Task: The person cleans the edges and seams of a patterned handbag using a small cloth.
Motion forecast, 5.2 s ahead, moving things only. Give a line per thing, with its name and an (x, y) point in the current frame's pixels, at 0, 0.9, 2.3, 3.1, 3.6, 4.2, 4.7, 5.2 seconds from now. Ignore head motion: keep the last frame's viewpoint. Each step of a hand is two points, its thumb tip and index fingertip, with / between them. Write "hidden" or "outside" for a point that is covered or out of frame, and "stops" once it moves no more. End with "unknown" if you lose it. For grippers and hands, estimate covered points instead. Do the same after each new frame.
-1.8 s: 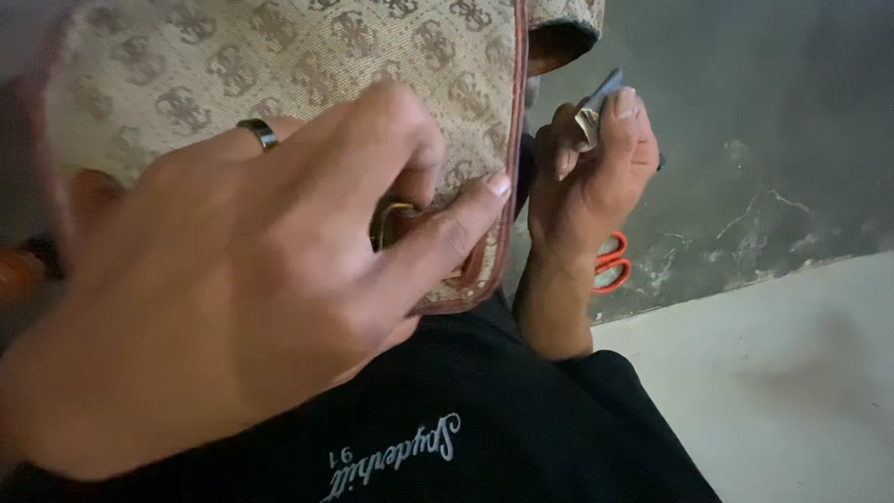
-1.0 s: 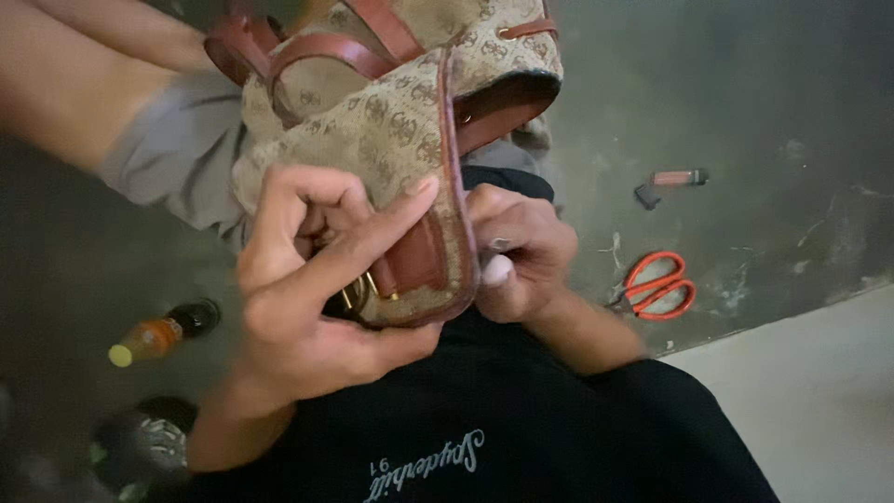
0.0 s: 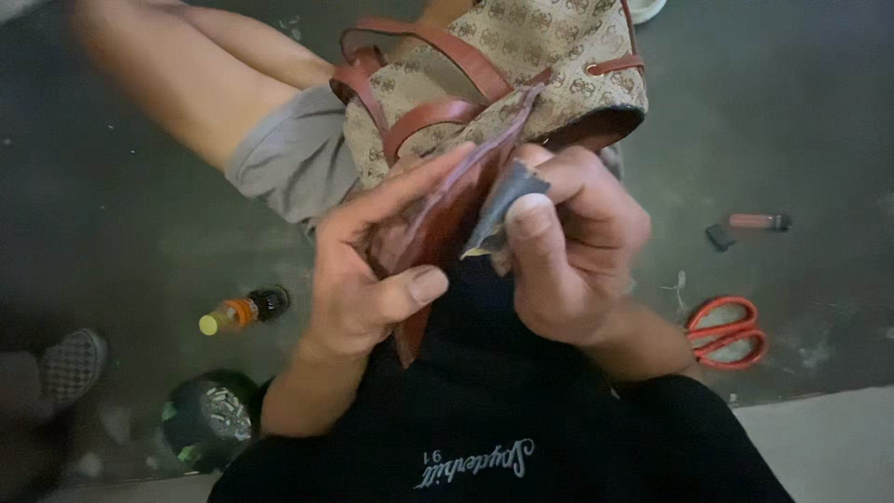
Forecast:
beige patterned handbag with brown leather trim: (475, 105) (467, 111) (462, 112) (456, 112) (463, 112) (463, 111) (455, 111) (449, 116)
small folded gray abrasive cloth: (503, 207) (459, 190) (444, 223) (560, 127) (556, 160) (452, 216) (446, 219) (581, 128)
left hand: (441, 274)/(458, 154) (473, 267)/(463, 157) (481, 263)/(467, 152) (479, 277)/(472, 160) (475, 281)/(474, 163) (480, 271)/(470, 154) (472, 269)/(469, 153) (473, 274)/(475, 157)
right hand: (526, 210)/(512, 226) (483, 185)/(510, 222) (480, 183)/(503, 204) (583, 132)/(580, 178) (574, 167)/(559, 189) (458, 237)/(475, 236) (440, 243)/(490, 240) (604, 133)/(586, 159)

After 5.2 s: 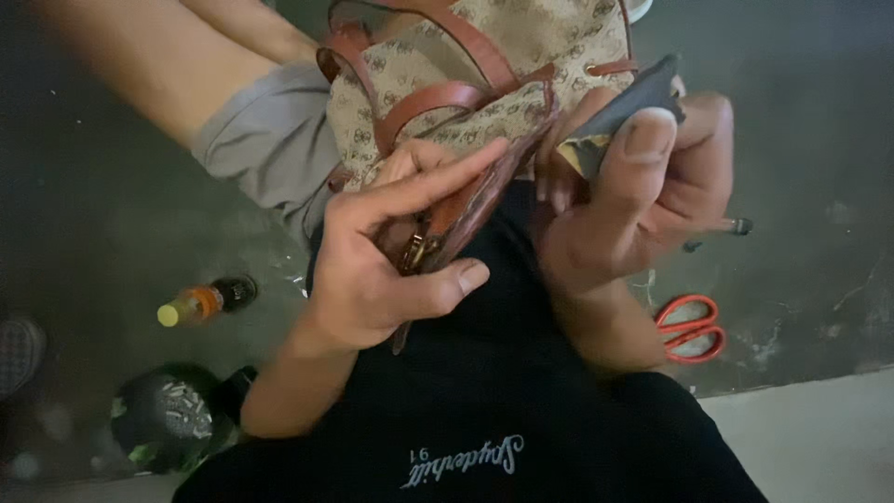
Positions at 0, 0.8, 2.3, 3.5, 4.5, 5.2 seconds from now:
beige patterned handbag with brown leather trim: (465, 98) (478, 95) (425, 117) (425, 140) (422, 162) (425, 171)
small folded gray abrasive cloth: (622, 117) (627, 158) (555, 197) hidden hidden hidden
left hand: (483, 267)/(488, 144) (467, 288)/(484, 165) (301, 372)/(330, 236) (438, 384)/(431, 286) (421, 420)/(433, 331) (394, 454)/(420, 364)
right hand: (655, 124)/(616, 151) (654, 163)/(624, 195) (575, 190)/(562, 221) (495, 386)/(463, 381) (496, 290)/(502, 302) (480, 255)/(491, 261)

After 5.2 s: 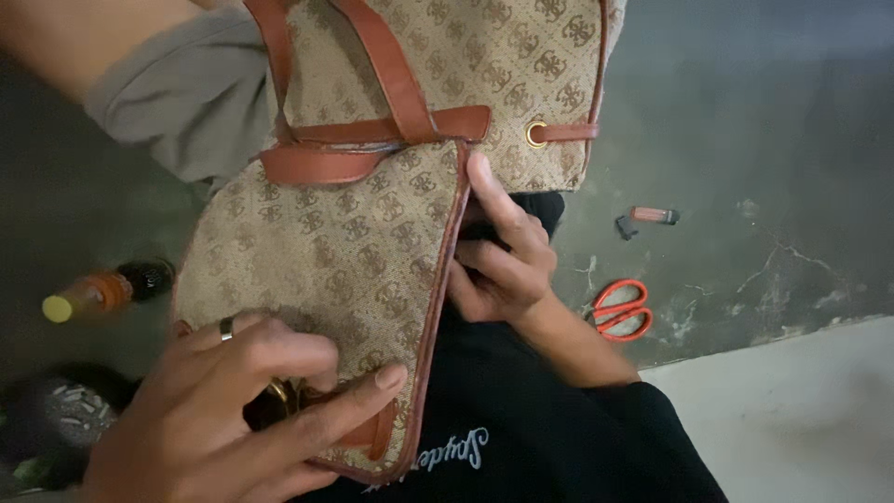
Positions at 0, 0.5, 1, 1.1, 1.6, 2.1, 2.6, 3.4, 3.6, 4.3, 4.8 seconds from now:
beige patterned handbag with brown leather trim: (391, 154) (389, 150) (387, 144) (385, 148) (342, 140) (331, 134) (368, 127) (371, 131) (379, 141) (400, 140) (397, 141)
small folded gray abrasive cloth: hidden hidden (593, 291) (571, 222) (504, 176) (577, 421) (445, 178) (434, 180) (426, 209) (439, 205) (423, 219)
left hand: (357, 464)/(390, 369) (365, 452)/(394, 364) (349, 418)/(373, 351) (330, 432)/(360, 362) (173, 490)/(223, 359) (373, 301)/(306, 173) (383, 268)/(384, 203) (373, 272)/(385, 218) (376, 272)/(388, 226) (383, 259)/(401, 219) (375, 244)/(392, 212)
right hand: (447, 247)/(456, 253) (440, 236)/(466, 257) (608, 282)/(569, 309) (587, 225)/(567, 250) (537, 191)/(503, 189) (552, 253)/(591, 237) (456, 176)/(442, 224) (449, 179)/(438, 231) (439, 203)/(450, 244) (457, 195)/(445, 237) (448, 191)/(433, 235)

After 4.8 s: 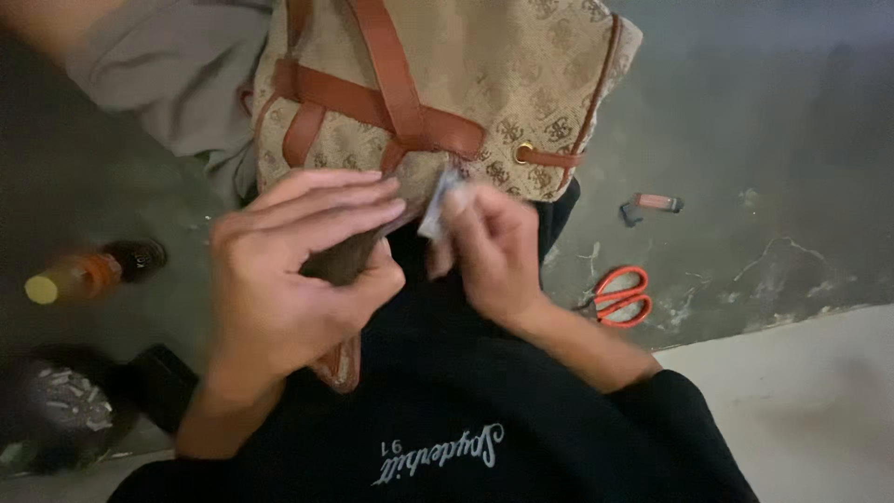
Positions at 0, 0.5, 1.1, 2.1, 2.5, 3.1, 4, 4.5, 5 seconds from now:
beige patterned handbag with brown leather trim: (419, 119) (428, 111) (432, 118) (400, 110) (409, 100) (399, 103) (406, 92) (405, 97) (412, 104)
small folded gray abrasive cloth: (439, 204) (459, 166) (481, 188) (420, 176) (432, 158) (416, 172) (420, 167) (414, 183) (484, 211)
left hand: (392, 232)/(412, 198) (398, 234)/(415, 204) (405, 253)/(421, 212) (395, 176)/(391, 187) (394, 170)/(391, 198) (397, 163)/(384, 207) (405, 161)/(396, 181) (399, 172)/(400, 166) (404, 166)/(408, 159)
right hand: (467, 175)/(448, 222) (467, 180)/(452, 232) (501, 181)/(462, 206) (440, 166)/(427, 213) (444, 153)/(435, 210) (440, 148)/(436, 208) (443, 147)/(434, 203) (440, 159)/(436, 213) (505, 196)/(490, 238)

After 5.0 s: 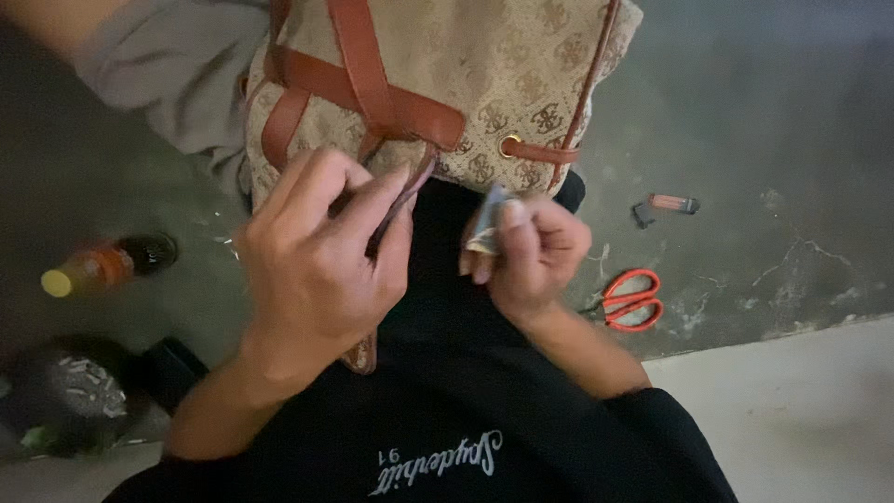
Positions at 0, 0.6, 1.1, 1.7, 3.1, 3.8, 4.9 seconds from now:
small folded gray abrasive cloth: (486, 219) (435, 169) (434, 173) (488, 197) (447, 151) (486, 172) (427, 209)
left hand: (403, 174)/(407, 166) (402, 177)/(401, 199) (407, 175)/(416, 167) (407, 175)/(418, 163) (350, 301)/(369, 202) (359, 294)/(378, 208) (362, 296)/(370, 192)
right hand: (508, 205)/(493, 247) (454, 160)/(444, 217) (451, 165)/(443, 214) (510, 188)/(489, 228) (464, 151)/(449, 203) (503, 164)/(481, 228) (435, 201)/(445, 260)

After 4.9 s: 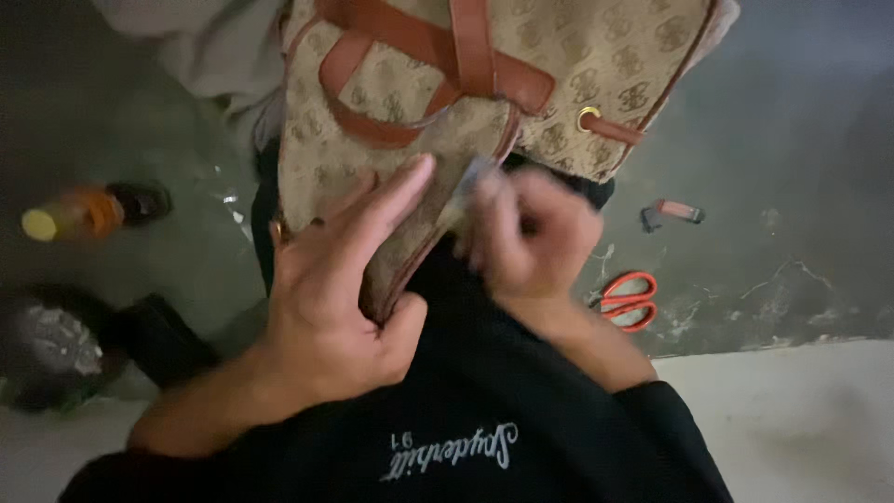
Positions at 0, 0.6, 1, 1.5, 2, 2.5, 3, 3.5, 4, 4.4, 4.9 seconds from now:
beige patterned handbag with brown leather trim: (464, 95) (455, 90) (444, 83) (461, 123) (457, 121) (461, 112) (466, 105) (462, 112) (458, 113) (456, 114) (464, 113)
small folded gray abrasive cloth: (465, 193) (425, 253) (420, 256) (660, 133) (654, 138) (533, 213) (528, 207) (489, 223) (463, 248) (473, 227) (496, 200)
left hand: (393, 279)/(419, 169) (391, 279)/(413, 177) (375, 286)/(408, 174) (408, 277)/(457, 201) (404, 278)/(462, 199) (479, 303)/(477, 199) (424, 338)/(406, 220) (446, 324)/(460, 209) (428, 323)/(446, 211) stops
right hand: (476, 186)/(477, 248) (451, 221)/(475, 275) (479, 205)/(490, 257) (677, 150)/(628, 189) (673, 150)/(632, 192) (563, 204)/(540, 249) (544, 202)/(543, 210) (496, 217)/(507, 255) (496, 212)/(518, 257) (508, 200)/(527, 255) (498, 212)/(510, 260)

